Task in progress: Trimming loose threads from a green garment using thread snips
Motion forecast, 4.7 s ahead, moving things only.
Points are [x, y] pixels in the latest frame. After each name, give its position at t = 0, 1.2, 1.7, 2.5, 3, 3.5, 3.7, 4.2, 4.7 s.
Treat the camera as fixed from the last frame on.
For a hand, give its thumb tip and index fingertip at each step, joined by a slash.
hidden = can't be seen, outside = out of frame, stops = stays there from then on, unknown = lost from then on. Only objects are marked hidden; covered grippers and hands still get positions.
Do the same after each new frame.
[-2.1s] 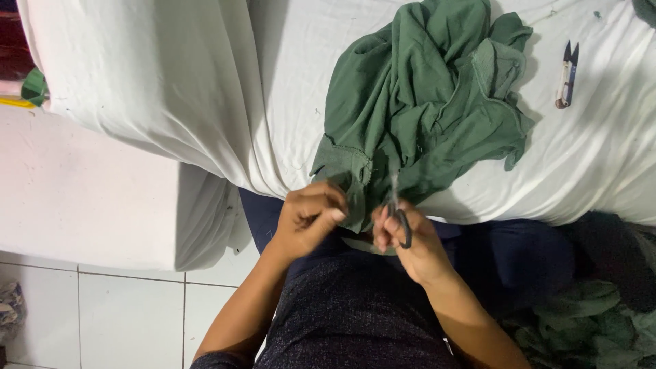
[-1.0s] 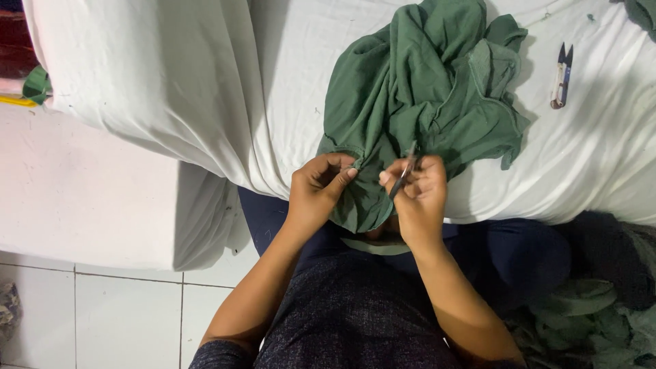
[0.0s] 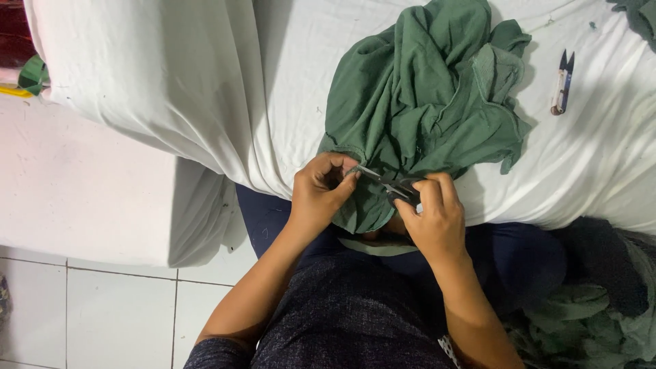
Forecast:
black-handled scissors: [390, 186] [391, 187] [391, 189] [372, 220] [372, 215] [407, 182] [388, 165] [421, 162] [414, 152]
left hand: [355, 173]/[353, 163] [355, 175]/[352, 162] [350, 175]/[348, 171] [346, 178]/[348, 179] [347, 180]/[348, 175] [363, 165]/[362, 162] [359, 166]/[360, 165] [361, 169]/[361, 169] [369, 171]/[366, 142]
right hand: [403, 193]/[418, 188] [401, 194]/[415, 192] [382, 199]/[406, 199] [373, 230]/[364, 246] [373, 225]/[363, 245] [387, 190]/[405, 183] [367, 174]/[399, 156] [390, 164]/[419, 157] [380, 159]/[405, 151]

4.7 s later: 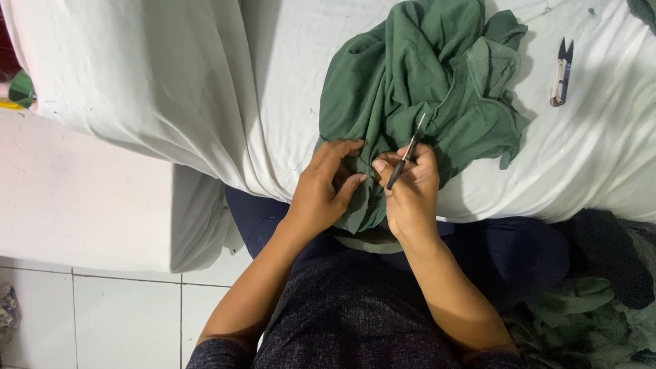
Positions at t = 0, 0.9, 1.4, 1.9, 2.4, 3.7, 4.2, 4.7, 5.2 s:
black-handled scissors: [409, 152] [393, 165] [384, 164] [414, 153] [394, 155] [370, 161] [420, 150] [400, 147] [407, 149]
left hand: [364, 173]/[359, 144] [359, 158]/[361, 165] [358, 158]/[363, 164] [365, 162]/[367, 168] [361, 162]/[363, 167] stops
right hand: [375, 160]/[400, 150] [369, 171]/[397, 156] [381, 165]/[412, 154] [391, 156]/[421, 148] [381, 158]/[411, 148] [384, 161]/[392, 152] [403, 153]/[425, 150] [385, 156]/[411, 142] [392, 152]/[417, 145]

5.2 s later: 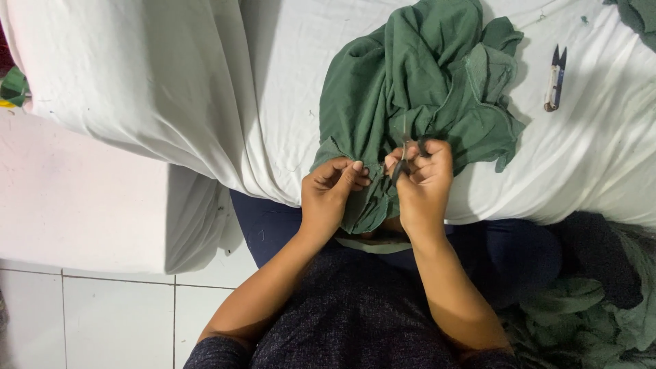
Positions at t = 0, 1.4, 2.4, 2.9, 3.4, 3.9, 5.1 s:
black-handled scissors: [406, 152] [383, 178] [401, 156] [387, 151] [409, 152] stops
left hand: [359, 163]/[361, 165] [346, 150]/[348, 150] [345, 154]/[348, 147] [344, 153]/[347, 149] [343, 153]/[345, 149] [336, 155]/[335, 140] [323, 164]/[325, 166]
right hand: [391, 155]/[416, 147] [389, 193]/[408, 185] [382, 167]/[406, 156] [379, 155]/[409, 141] [388, 151]/[419, 141] [389, 150]/[417, 138] [381, 160]/[407, 144]

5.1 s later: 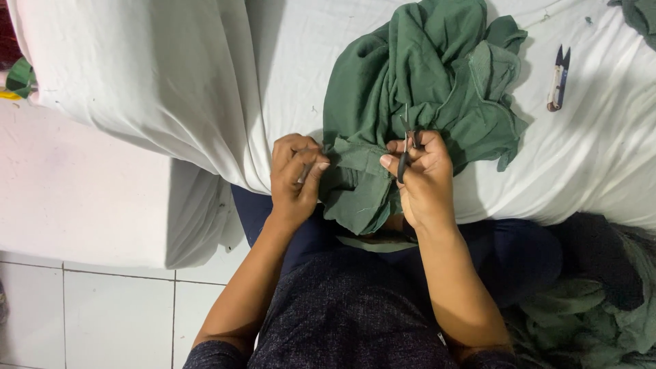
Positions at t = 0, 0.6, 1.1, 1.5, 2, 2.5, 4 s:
black-handled scissors: [407, 145] [405, 145] [406, 145] [405, 190] [370, 211] [368, 204] [427, 176]
left hand: [324, 158]/[326, 160] [343, 162]/[345, 165] [361, 169]/[357, 172] [349, 167]/[348, 169] [348, 167]/[350, 171] [347, 169]/[350, 173] [369, 176]/[368, 179]
right hand: [382, 156]/[408, 140] [383, 157]/[410, 142] [381, 160]/[405, 145] [381, 200]/[394, 191] [362, 222]/[362, 240] [360, 213]/[361, 233] [397, 181]/[407, 178]

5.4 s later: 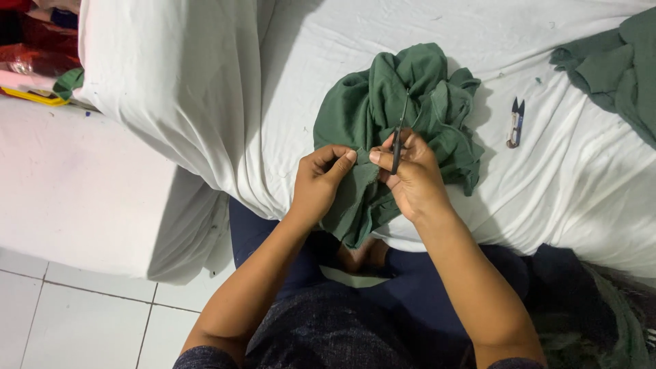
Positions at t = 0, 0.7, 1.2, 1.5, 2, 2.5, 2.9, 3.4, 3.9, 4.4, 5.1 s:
black-handled scissors: [399, 136] [404, 137] [434, 123] [426, 121] [420, 128] [411, 128] [411, 129] [410, 135] [396, 136] [425, 129] [396, 138]
crumpled green garment: [393, 135] [400, 145] [403, 137] [405, 129] [403, 126] [401, 119] stops
left hand: [351, 152]/[357, 157] [364, 144]/[368, 148] [385, 134]/[387, 128] [386, 121]/[393, 124] [386, 113]/[390, 119] [392, 109]/[396, 114] [385, 110]/[391, 110] [399, 136]/[399, 138] [388, 134]/[394, 136] stops
right hand: [370, 154]/[387, 145] [382, 151]/[405, 133] [400, 137]/[421, 127] [394, 134]/[413, 126] [414, 143]/[437, 137] [411, 146]/[443, 135] [418, 139]/[439, 141] [401, 139]/[435, 120] [397, 136]/[413, 127] [415, 134]/[437, 123] [401, 139]/[413, 130]

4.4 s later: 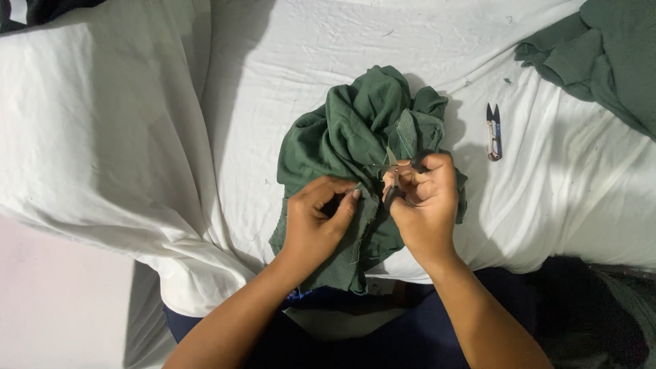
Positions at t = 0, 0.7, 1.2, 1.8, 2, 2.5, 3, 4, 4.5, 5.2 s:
black-handled scissors: [397, 174] [364, 194] [353, 213] [411, 181] [370, 204] [385, 188] [390, 190] [467, 172] [407, 199] [424, 218]
left hand: [356, 190]/[358, 187] [352, 191]/[357, 189] [355, 190]/[359, 193] [351, 189]/[357, 192] [354, 191]/[359, 191] [337, 177]/[343, 176] [352, 193]/[353, 175] [316, 167]/[310, 160] [334, 177]/[326, 167] [312, 168]/[305, 160]
right hand: [386, 181]/[409, 166] [371, 192]/[382, 184] [362, 191]/[368, 200] [398, 182]/[417, 173] [366, 194]/[378, 184] [366, 201]/[390, 184] [364, 201]/[397, 180] [435, 167]/[464, 159] [378, 208]/[402, 186] [412, 240]/[414, 210]

